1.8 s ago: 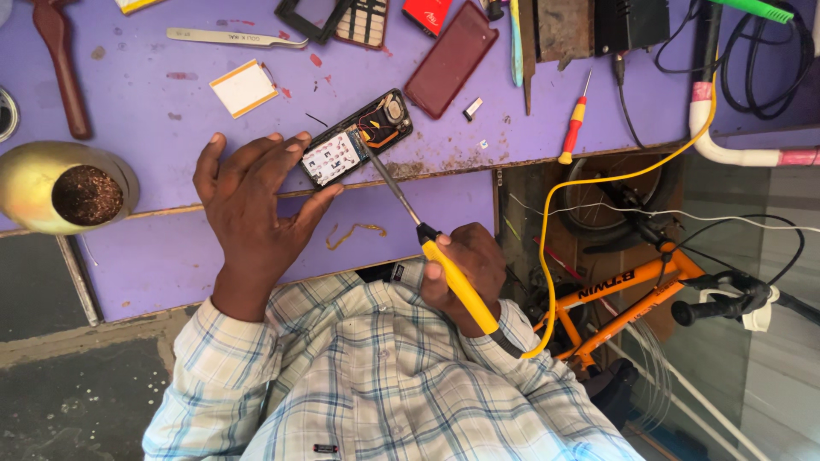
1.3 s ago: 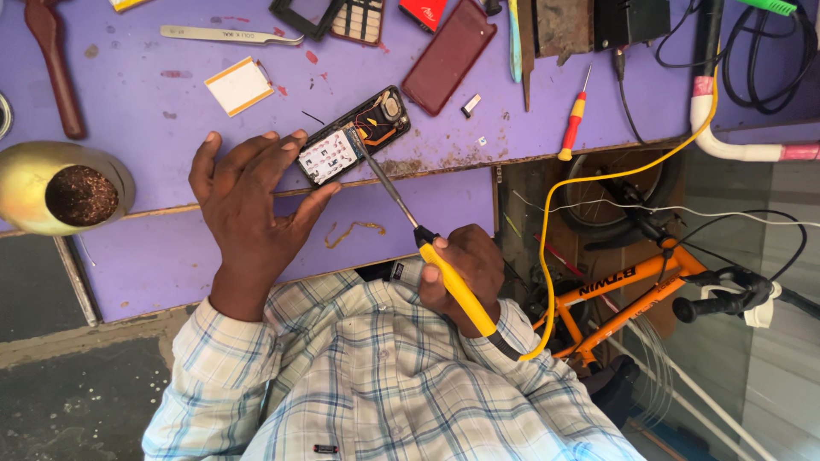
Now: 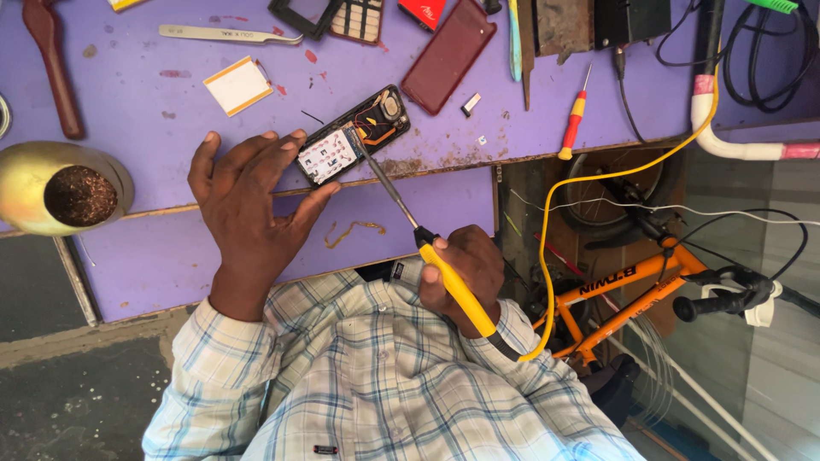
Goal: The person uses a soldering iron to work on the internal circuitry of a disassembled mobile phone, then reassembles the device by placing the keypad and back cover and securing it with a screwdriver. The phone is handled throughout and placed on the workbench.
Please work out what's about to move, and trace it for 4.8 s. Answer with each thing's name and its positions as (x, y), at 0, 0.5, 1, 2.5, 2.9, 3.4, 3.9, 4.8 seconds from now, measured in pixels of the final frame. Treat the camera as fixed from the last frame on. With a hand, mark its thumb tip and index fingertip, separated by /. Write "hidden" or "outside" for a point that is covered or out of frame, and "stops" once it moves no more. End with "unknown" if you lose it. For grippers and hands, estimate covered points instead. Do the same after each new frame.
yellow soldering iron: (451, 282) (453, 282) (454, 286) (527, 286) (504, 220) (497, 218) (705, 235) (667, 26)
black mobile phone body: (352, 137) (352, 137) (350, 134) (344, 132) (341, 134) (344, 136) (335, 138) (344, 140)
left hand: (336, 180)/(290, 147) (336, 179)/(290, 145) (336, 179)/(288, 146) (327, 186)/(278, 145) (322, 186)/(277, 149) (329, 184)/(282, 150) (317, 191)/(272, 152) (333, 189)/(290, 152)
right hand: (429, 266)/(441, 240) (429, 267)/(443, 244) (430, 268)/(442, 246) (513, 275)/(529, 247) (530, 212)/(505, 211) (519, 205)/(497, 210) (702, 226)/(702, 199) (634, 26)/outside

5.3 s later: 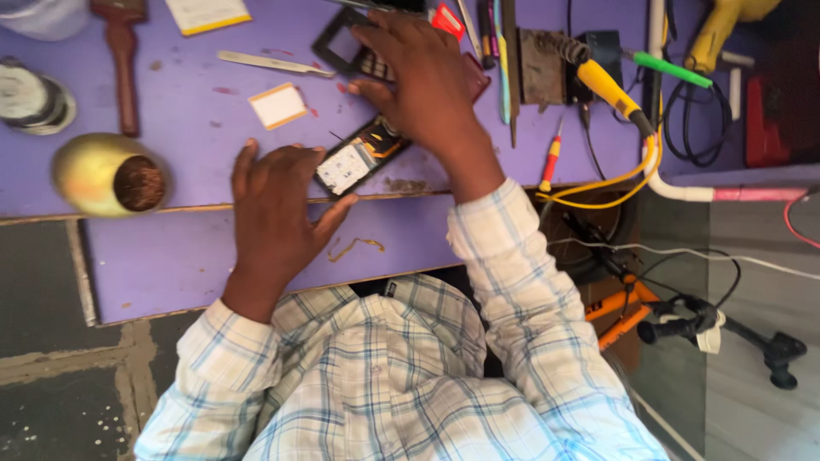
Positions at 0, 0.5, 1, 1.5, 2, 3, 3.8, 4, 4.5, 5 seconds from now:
black phone front cover with screen window: (346, 41) (342, 48) (362, 108) (378, 158) stops
maroon phone back cover: (475, 79) (475, 79) (475, 79) (475, 79) (475, 79) (458, 99) (472, 104) stops
metal tweezers: (274, 64) (278, 54) (315, 80) stops
left hand: (351, 197)/(320, 151) (346, 196)/(321, 152) (346, 201)/(337, 163) (367, 200)/(350, 144) (369, 201)/(349, 155) (368, 200)/(354, 164) (365, 197)/(356, 159) (365, 197)/(356, 159) (365, 194)/(357, 173) (363, 196)/(359, 173)
right hand: (355, 90)/(361, 32) (372, 83)/(374, 40) (390, 33)/(380, 22) (380, 142)/(372, 128) (384, 192)/(374, 127) (388, 205)/(373, 137) (388, 192)/(386, 135) (389, 192)/(384, 134) (395, 200)/(387, 135) (395, 194)/(389, 131)

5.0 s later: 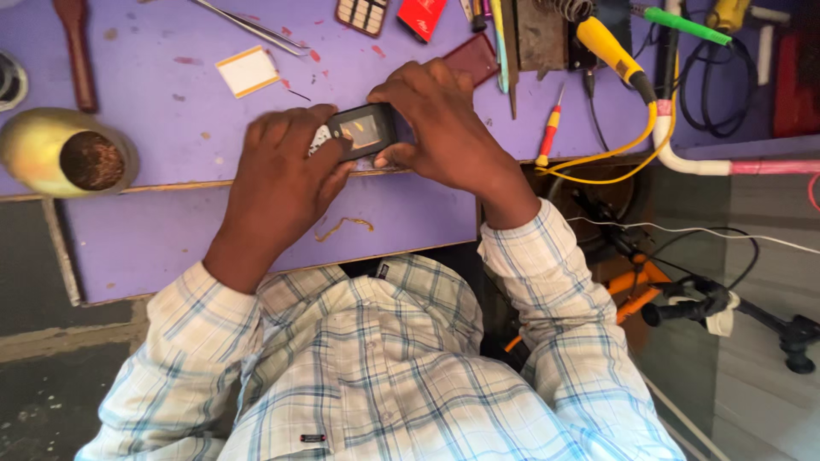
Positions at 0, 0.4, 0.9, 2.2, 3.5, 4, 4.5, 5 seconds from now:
black mobile phone body: (346, 134) (382, 184) (378, 192) (297, 174) (301, 174) (312, 180) stops
black phone front cover with screen window: (361, 131) (395, 179) (394, 184) (276, 162) (281, 164) (294, 173) stops
phone keypad: (361, 13) (361, 13) (361, 13) hidden (338, 191) (347, 197) stops
left hand: (349, 171)/(342, 146) (376, 209)/(375, 200) (397, 224)/(372, 205) (295, 193)/(284, 171) (305, 194)/(295, 179) (265, 181)/(280, 151) (260, 179)/(279, 160) (276, 182)/(283, 160)
right hand: (385, 168)/(373, 99) (422, 173)/(415, 150) (413, 187)/(409, 154) (399, 13)/outside (327, 224)/(353, 170) (336, 226)/(361, 178) (338, 220)/(355, 180) (337, 222)/(353, 185)

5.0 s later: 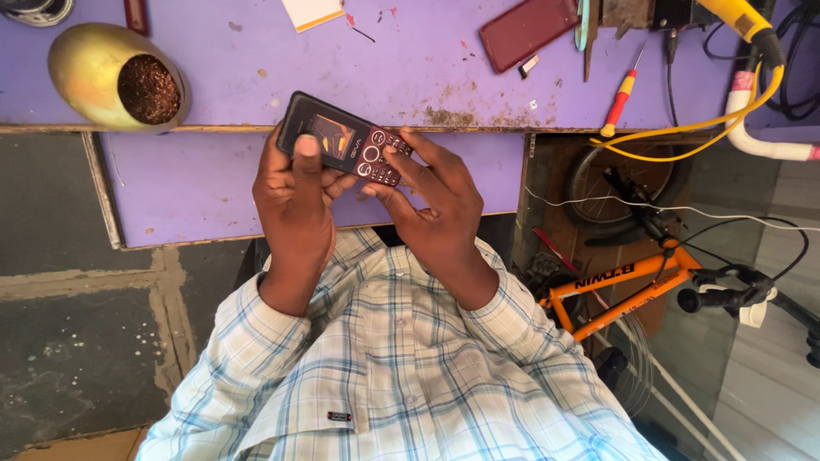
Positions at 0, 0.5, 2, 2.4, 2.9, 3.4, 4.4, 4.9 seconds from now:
black mobile phone body: (343, 141) (352, 152) (356, 153) (357, 152) (359, 149) (365, 157) (358, 158) (344, 155)
black phone front cover with screen window: (323, 133) (324, 144) (327, 160) (332, 155) (335, 150) (341, 157) (328, 156) (316, 142)
phone keypad: (382, 158) (393, 169) (398, 150) (399, 148) (399, 147) (405, 159) (407, 161) hidden
left hand: (307, 140)/(315, 116) (356, 165)/(294, 112) (347, 166)/(309, 147) (354, 161)/(317, 140) (362, 158)/(302, 110) (386, 177)/(331, 121) (379, 179)/(303, 118) (364, 177)/(284, 103)
right hand: (368, 190)/(390, 150) (404, 179)/(412, 128) (384, 195)/(412, 121) (387, 189)/(406, 122) (386, 184)/(407, 123) (387, 197)/(407, 135) (436, 166)/(421, 144) (389, 218)/(409, 180)

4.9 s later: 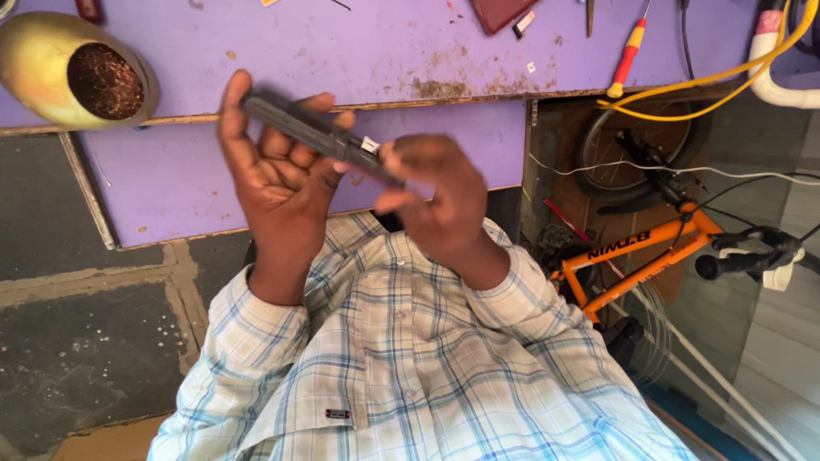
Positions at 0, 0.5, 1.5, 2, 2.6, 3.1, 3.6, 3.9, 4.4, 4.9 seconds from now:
black mobile phone body: (320, 136) (332, 121) (324, 114) (327, 116) (328, 117) (325, 121) (333, 81) (377, 73) (377, 51) (375, 48)
left hand: (345, 159)/(252, 82) (314, 144)/(338, 110) (329, 152)/(329, 120) (331, 152)/(332, 123) (333, 155)/(331, 127) (329, 152)/(330, 127) (340, 124)/(319, 62) (361, 95)/(353, 46) (340, 45)/(333, 32) outside
right hand: (373, 203)/(391, 161) (356, 196)/(364, 190) (361, 179)/(373, 135) (364, 180)/(376, 144) (367, 178)/(376, 137) (363, 181)/(373, 145) (491, 107)/(514, 82) outside outside (575, 28)/(613, 6)

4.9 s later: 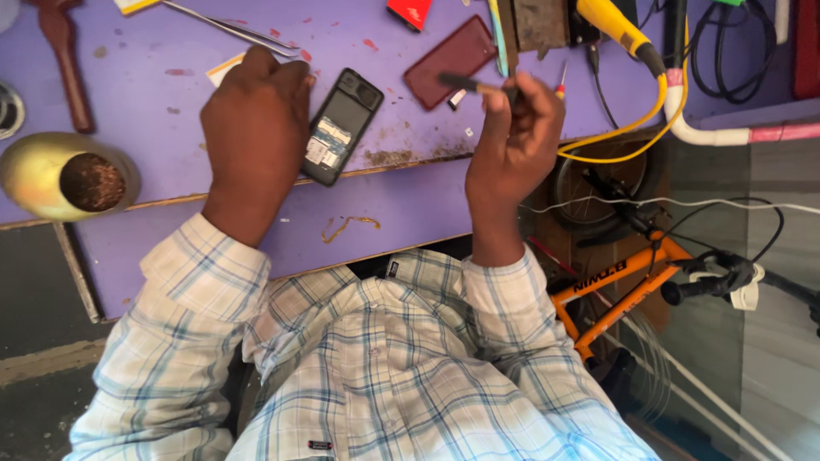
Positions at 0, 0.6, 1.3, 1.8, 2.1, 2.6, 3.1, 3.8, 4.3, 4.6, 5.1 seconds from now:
black mobile phone body: (341, 127) (341, 127) (350, 121) stops
black and orange screwdriver: (477, 87) (458, 127) (409, 107) (405, 115) (407, 123) (405, 131) (407, 135) (383, 120) (376, 121) (375, 118) (386, 125)
left hand: (309, 81)/(302, 78) (316, 95)/(300, 105) (347, 133)/(342, 127) (361, 144)/(343, 138) (366, 149)/(349, 139) (365, 153)/(349, 143) (367, 159)/(356, 148) (358, 166)/(362, 144) stops
right hand: (499, 95)/(525, 76) (484, 121)/(522, 104) (421, 107)/(458, 85) (412, 118)/(449, 94) (415, 126)/(450, 106) (409, 137)/(446, 118) (413, 142)/(448, 123) (371, 140)/(403, 95) (359, 143)/(385, 101) (365, 136)/(388, 94) (381, 137)/(407, 102)

